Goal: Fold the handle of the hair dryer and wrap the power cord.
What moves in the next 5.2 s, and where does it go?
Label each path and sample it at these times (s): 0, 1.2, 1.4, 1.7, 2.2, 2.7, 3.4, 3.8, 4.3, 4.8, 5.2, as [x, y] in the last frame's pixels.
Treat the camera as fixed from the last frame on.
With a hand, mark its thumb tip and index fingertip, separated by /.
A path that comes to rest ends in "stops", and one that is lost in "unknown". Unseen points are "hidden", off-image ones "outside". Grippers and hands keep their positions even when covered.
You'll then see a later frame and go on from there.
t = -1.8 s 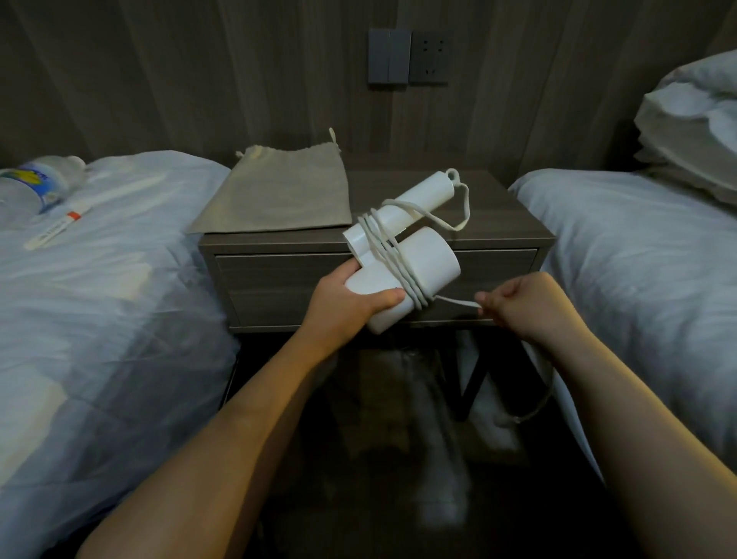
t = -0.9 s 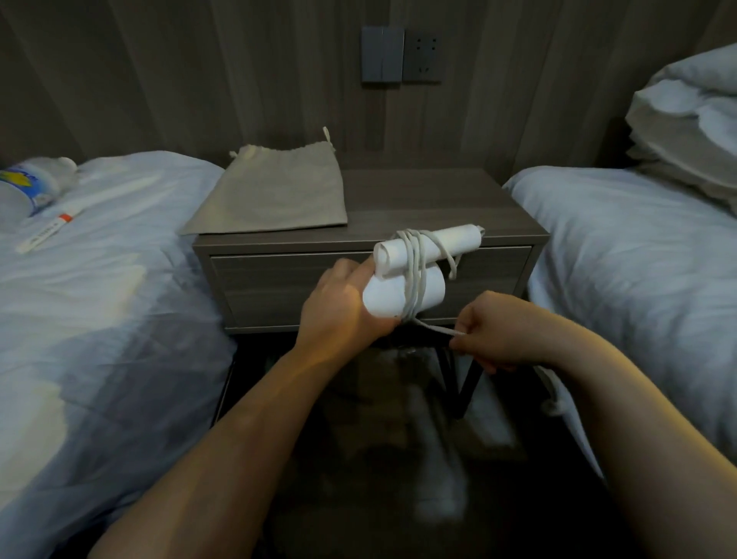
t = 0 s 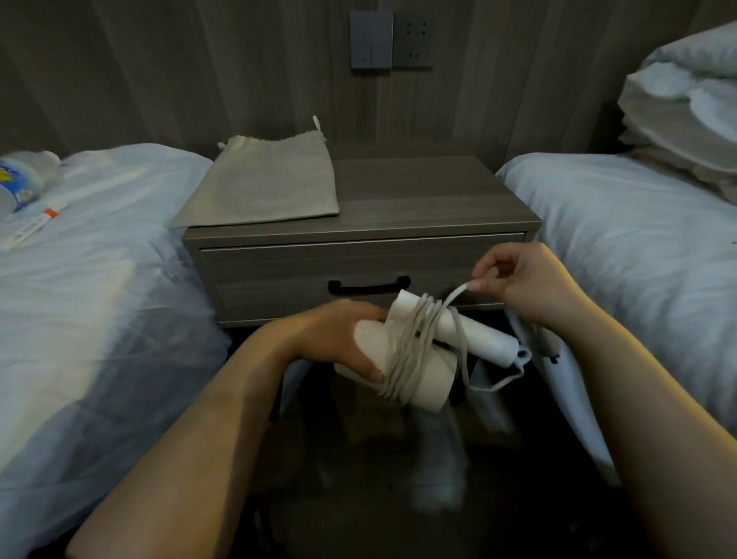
white hair dryer with cord: [423, 349] [413, 274] [413, 275] [412, 274] [406, 276] [413, 305] [419, 306] [421, 295] [418, 289] [414, 271] [405, 189]
left hand: [378, 376]/[404, 329] [397, 303]/[392, 271] [406, 303]/[390, 265] [414, 312]/[388, 269] [397, 304]/[384, 270] [400, 330]/[396, 278] [401, 279]/[368, 274] [418, 310]/[368, 259] [413, 302]/[382, 250] [402, 279]/[362, 220] [383, 172]/[360, 144]
right hand: [465, 285]/[474, 282] [460, 271]/[449, 270] [456, 267]/[451, 275] [428, 279]/[423, 278] [428, 305]/[429, 261] [422, 355]/[434, 242] [427, 310]/[451, 272] [423, 295]/[458, 276] [434, 263]/[453, 279] [438, 241]/[442, 260] [434, 158]/[432, 206]

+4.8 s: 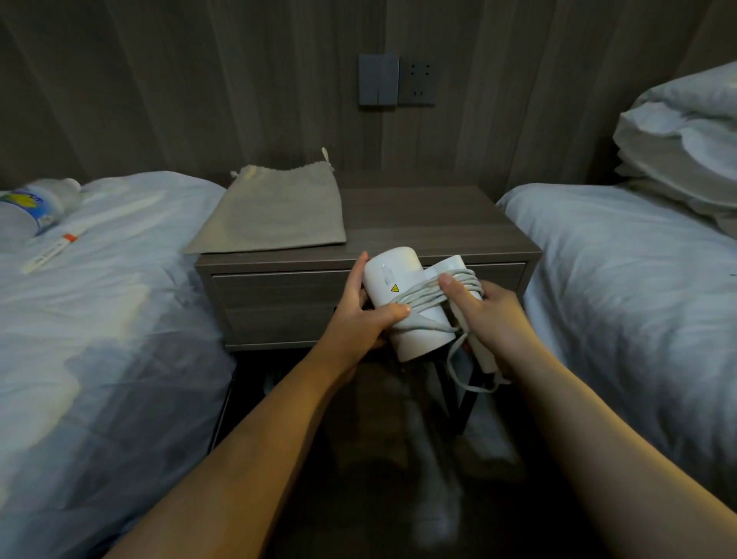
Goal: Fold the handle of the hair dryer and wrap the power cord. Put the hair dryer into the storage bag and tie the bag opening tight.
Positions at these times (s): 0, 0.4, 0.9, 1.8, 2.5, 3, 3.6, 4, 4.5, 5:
white hair dryer with cord: [419, 301] [411, 223] [403, 182] [462, 165] [451, 194] [458, 204] [411, 237] [413, 247] [429, 245] [423, 244]
beige drawstring storage bag: [276, 210] [276, 210] [273, 213] [323, 191] [306, 191] [330, 198] [334, 197] [345, 193] [366, 187] [367, 189]
left hand: [407, 309]/[369, 251] [390, 208]/[368, 181] [352, 201]/[326, 191] [355, 163]/[358, 165] [370, 228]/[356, 224] [362, 212]/[365, 220] [363, 183]/[371, 186] [396, 170]/[404, 173] [396, 205]/[401, 201] [393, 180]/[392, 184]
right hand: [442, 272]/[445, 290] [438, 195]/[436, 238] [425, 163]/[415, 198] [498, 147]/[471, 181] [481, 171]/[468, 214] [490, 182]/[477, 220] [437, 208]/[437, 252] [431, 209]/[437, 258] [458, 218]/[448, 252] [446, 219]/[447, 254]

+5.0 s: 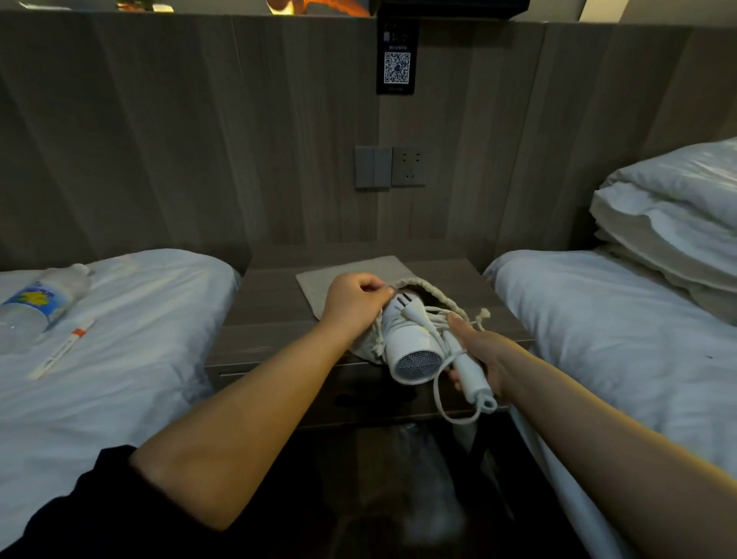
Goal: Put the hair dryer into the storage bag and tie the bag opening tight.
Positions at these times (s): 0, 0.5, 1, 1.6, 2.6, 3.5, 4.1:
beige drawstring storage bag: [368, 297] [383, 288] [382, 299] [377, 300] [378, 299] [384, 306] [383, 299]
left hand: [393, 286]/[392, 291] [384, 328]/[389, 319] [380, 342]/[374, 346] [433, 293]/[431, 283] [437, 288]/[444, 288] [418, 291]/[432, 293] [452, 365]/[433, 291]
right hand: [443, 317]/[445, 351] [447, 322]/[442, 350] [455, 312]/[440, 328] [438, 319]/[427, 323] [437, 318]/[439, 331] [444, 367]/[448, 319] [451, 355]/[450, 331]

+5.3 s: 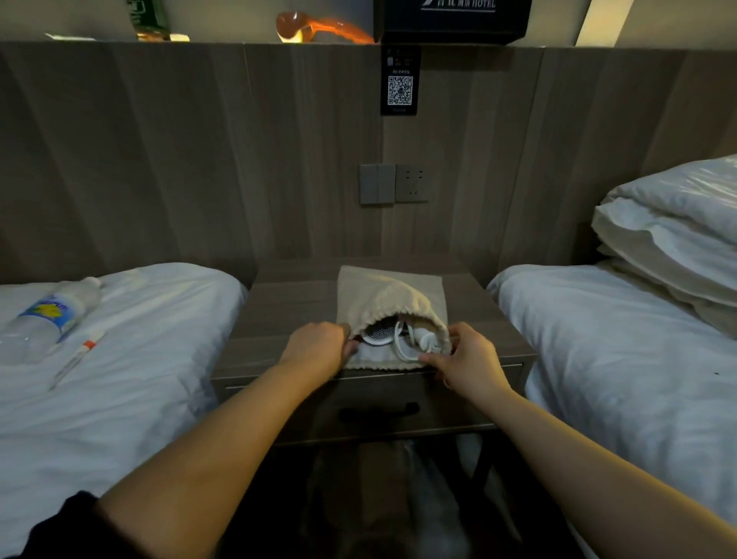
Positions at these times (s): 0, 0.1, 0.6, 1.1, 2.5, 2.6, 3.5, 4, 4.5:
white hair dryer with cord: [400, 335] [398, 334] [403, 313] hidden hidden hidden hidden hidden hidden
beige drawstring storage bag: [391, 311] [388, 309] [405, 300] [426, 247] [452, 269] [450, 273] [447, 268] [448, 264] [451, 281]
left hand: [359, 337]/[343, 337] [360, 341]/[343, 343] [353, 285]/[351, 299] [363, 129]/[373, 149] [468, 190]/[455, 165] [466, 198]/[448, 186] [420, 183]/[416, 186] [388, 169]/[392, 192] [393, 199]/[404, 206]
right hand: [421, 354]/[440, 344] [432, 344]/[446, 346] [468, 302]/[473, 326] [523, 134]/[510, 164] [550, 89]/[513, 107] [556, 100]/[524, 115] [493, 167]/[485, 166] [519, 160]/[519, 179] [501, 184]/[492, 209]

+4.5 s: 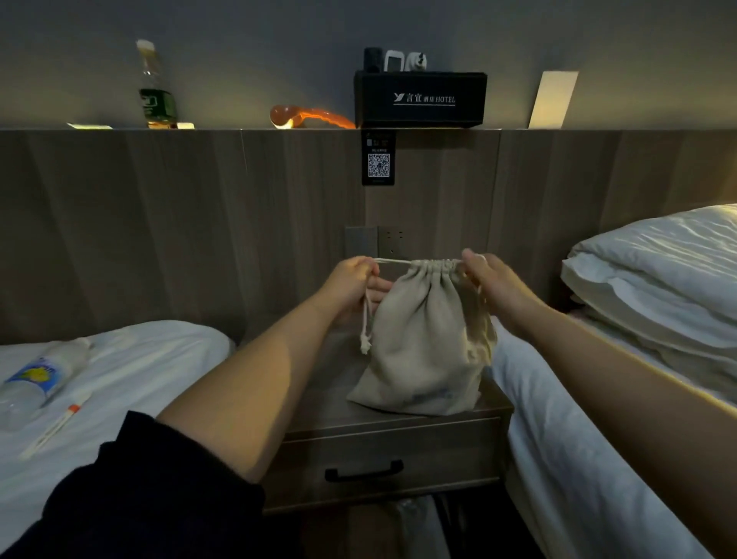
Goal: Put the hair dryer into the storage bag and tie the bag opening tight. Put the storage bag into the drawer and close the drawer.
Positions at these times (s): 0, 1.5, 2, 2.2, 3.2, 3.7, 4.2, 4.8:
beige drawstring storage bag: [424, 340] [438, 395] [479, 517] [480, 535] [445, 466] [429, 475] [417, 481] [387, 486]
wooden nightstand drawer: [364, 464] [364, 464] [365, 473] [362, 481] outside stops
left hand: [370, 265]/[378, 273] [395, 340]/[405, 354] [358, 474]/[358, 464] [363, 483]/[360, 475] [386, 401]/[416, 423] [385, 444]/[400, 455] [371, 440]/[385, 460] [367, 474]/[349, 446]
right hand: [461, 254]/[457, 273] [452, 340]/[459, 343] [467, 451]/[489, 456] [471, 467]/[495, 475] [477, 399]/[480, 416] [468, 441]/[483, 452] [468, 455]/[473, 461] [412, 500]/[413, 478]

